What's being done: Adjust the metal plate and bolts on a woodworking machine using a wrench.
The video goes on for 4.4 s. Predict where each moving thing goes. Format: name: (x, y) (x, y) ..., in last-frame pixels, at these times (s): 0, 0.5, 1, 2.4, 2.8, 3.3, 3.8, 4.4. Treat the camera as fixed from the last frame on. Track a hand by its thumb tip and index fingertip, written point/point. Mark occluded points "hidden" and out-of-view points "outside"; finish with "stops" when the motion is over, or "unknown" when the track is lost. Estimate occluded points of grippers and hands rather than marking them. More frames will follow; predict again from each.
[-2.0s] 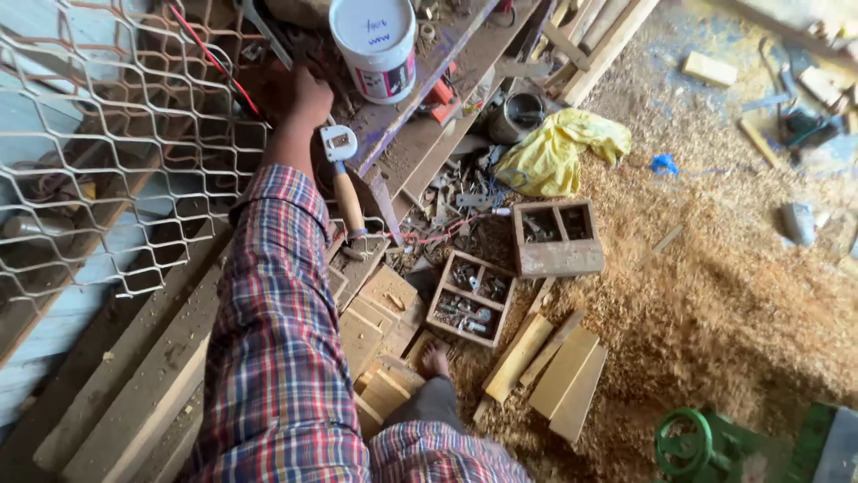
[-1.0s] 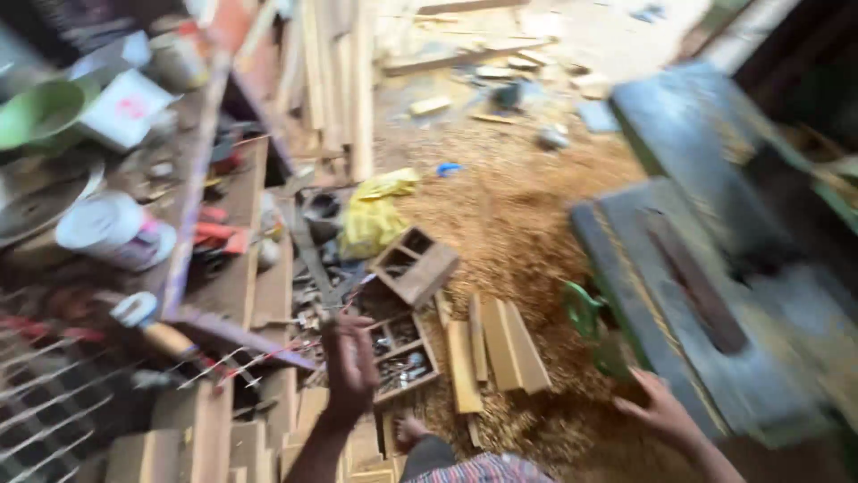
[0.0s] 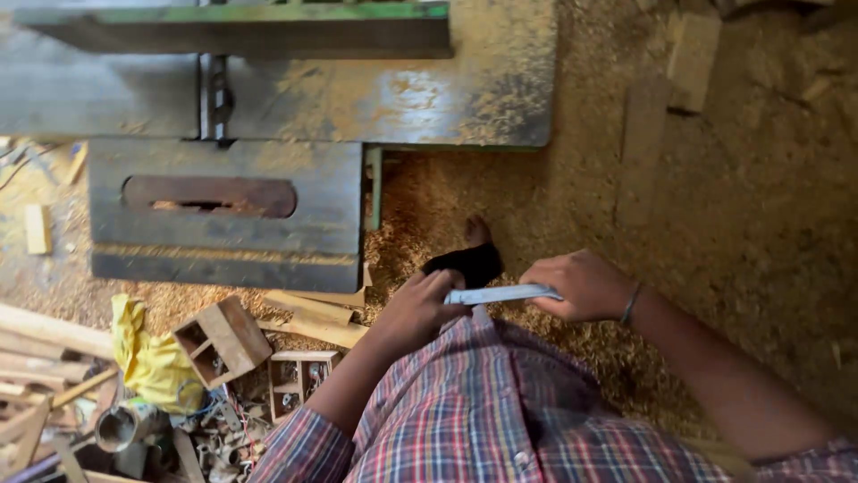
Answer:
silver open-ended wrench: (499, 294) (643, 185) (618, 119) (573, 95) (557, 104) (582, 111) (595, 104) (597, 83)
dark adjustment bolt: hidden hidden hidden (552, 103) (537, 121) (550, 105) (564, 92) (571, 85)
left hand: (459, 316)/(473, 313) (534, 151)/(542, 106) (464, 45)/(447, 51) (419, 63)/(419, 62) (422, 60)/(421, 59) (424, 59)/(423, 60) (526, 48)/(518, 32) (561, 34)/(543, 26)
right hand: (538, 300)/(529, 287) (671, 212)/(667, 185) (644, 123)/(627, 115) (589, 97)/(589, 95) (570, 106)/(556, 93) (603, 112)/(583, 103) (613, 111)/(596, 97) (609, 84)/(601, 82)

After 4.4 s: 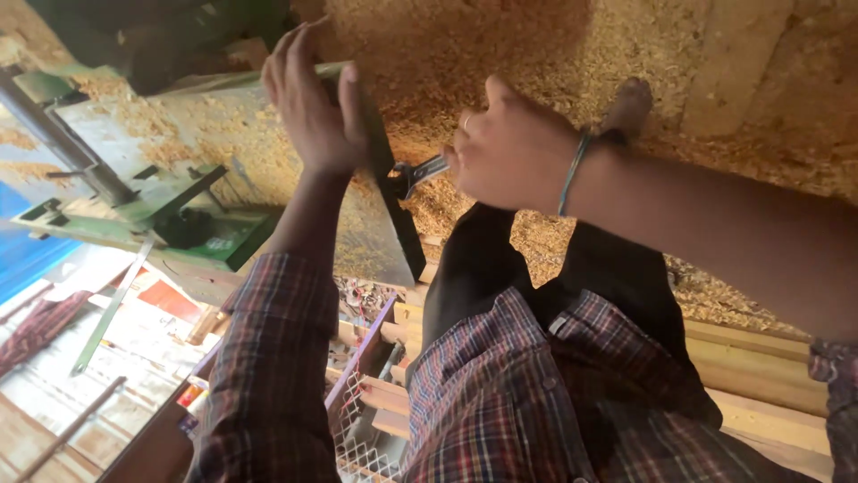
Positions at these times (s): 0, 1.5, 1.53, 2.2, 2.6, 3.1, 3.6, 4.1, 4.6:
silver open-ended wrench: (442, 164) (449, 146) (464, 136) (405, 126) (405, 87) (404, 44) (442, 95) (464, 61) (451, 85)
dark adjustment bolt: (398, 181) (370, 185) (370, 185) (388, 179) (395, 178) stops
left hand: (343, 67)/(311, 22) (350, 77)/(317, 37) (349, 77)/(316, 38) (351, 71)/(314, 31) (349, 65)/(313, 25) (352, 67)/(314, 25) (354, 67)/(319, 28) (360, 66)/(325, 28) (363, 67)/(326, 26)
right hand: (467, 158)/(459, 137) (481, 127)/(497, 113) (491, 119)/(510, 108) (440, 92)/(419, 94) (390, 94)/(397, 81) (419, 67)/(427, 62) (469, 75)/(458, 75) outside/(464, 36) outside/(469, 33)

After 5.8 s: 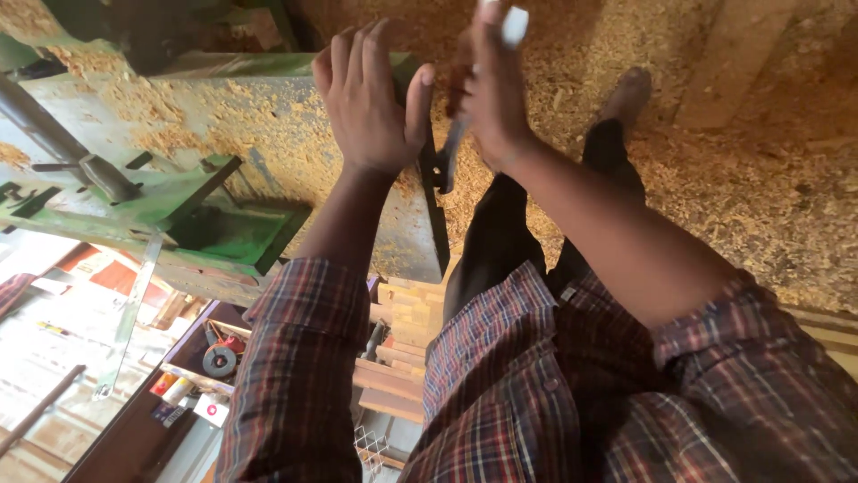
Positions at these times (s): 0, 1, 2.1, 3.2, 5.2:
silver open-ended wrench: (460, 123) (464, 99) (429, 41) (425, 42) hidden
left hand: (429, 65)/(388, 16) (427, 67)/(382, 20) (432, 58)/(389, 9) (435, 51)/(394, 3) (415, 35)/outside
right hand: (490, 22)/(464, 66) (501, 64)/(497, 62) (431, 107)/(404, 70) outside/(399, 42) unknown

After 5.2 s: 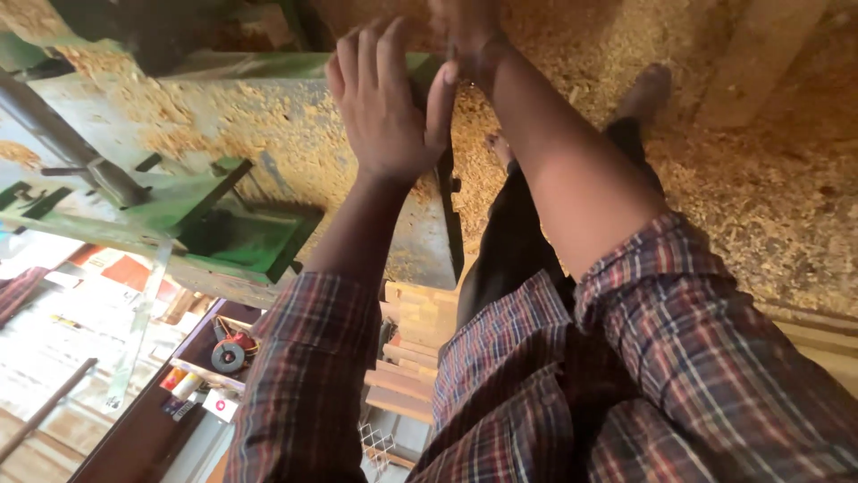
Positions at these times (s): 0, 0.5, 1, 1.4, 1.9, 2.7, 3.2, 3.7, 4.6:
silver open-ended wrench: hidden (585, 100) (434, 254) (371, 320) (398, 312) (558, 257) (503, 228) (490, 219) (581, 233)
dark adjustment bolt: (456, 185) (456, 185) (467, 200) (473, 208) (467, 220) (477, 232) (474, 212) (468, 199) (478, 228)
left hand: (450, 65)/(402, 15) (481, 111)/(429, 38) (453, 276)/(450, 259) (383, 333)/(392, 327) (408, 326)/(413, 320) (470, 167)/(447, 139) (448, 128)/(413, 64) (470, 128)/(435, 64) (435, 132)/(384, 83)

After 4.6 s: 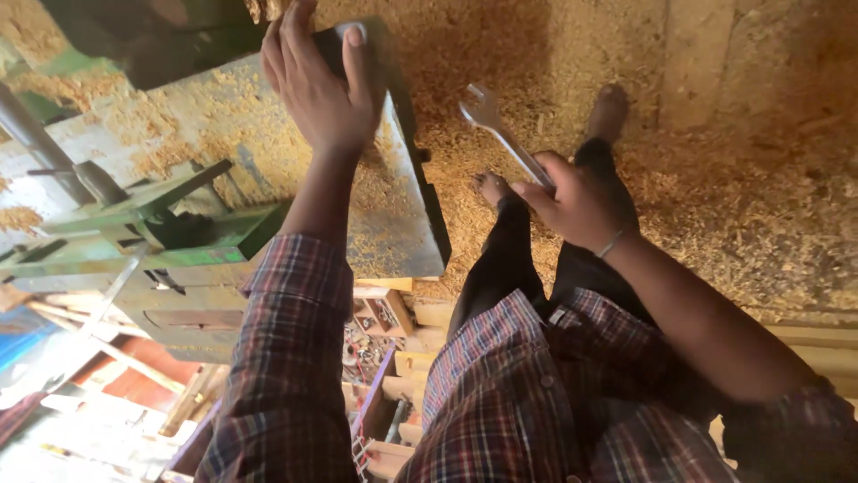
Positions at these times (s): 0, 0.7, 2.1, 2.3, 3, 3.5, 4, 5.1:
silver open-ended wrench: (520, 156) (515, 128) (454, 125) (458, 121) (436, 114) (426, 124) (484, 41) (479, 69)
dark adjustment bolt: (425, 156) (425, 156) (418, 160) (419, 163) (414, 151) (407, 150) hidden (415, 154)
left hand: (353, 35)/outside (350, 50)/(312, 19) (355, 50)/(322, 17) (352, 49)/(320, 15) (357, 46)/(321, 14) (355, 45)/(318, 15) (350, 48)/(307, 17) (349, 39)/(302, 5)
right hand: (520, 185)/(528, 173) (543, 157)/(534, 138) (477, 98)/(474, 113) (488, 96)/(489, 109) (473, 92)/(484, 95) (477, 97)/(483, 91) (521, 66)/(521, 65) (513, 109)/(509, 107)

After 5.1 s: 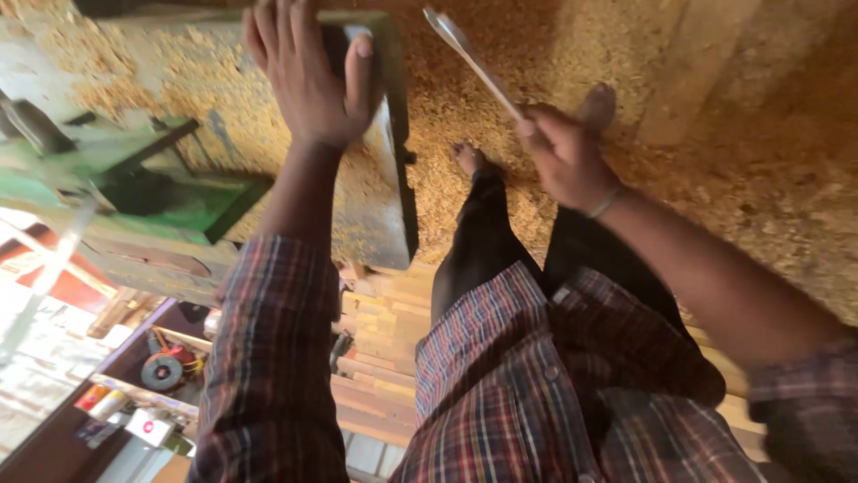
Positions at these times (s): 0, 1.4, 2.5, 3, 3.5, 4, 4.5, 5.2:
silver open-ended wrench: (489, 83) (487, 90) (466, 87) (438, 92) (414, 96) (440, 36) (472, 65) (473, 77)
left hand: (365, 37)/outside (333, 56)/(274, 12) (343, 47)/(283, 3) (340, 56)/(283, 12) (332, 61)/(269, 26) (337, 53)/(262, 9) (353, 69)/(286, 31) (484, 158)/(455, 154)
right hand: (516, 132)/(511, 126) outside/(542, 26) (538, 4)/(512, 28) unknown

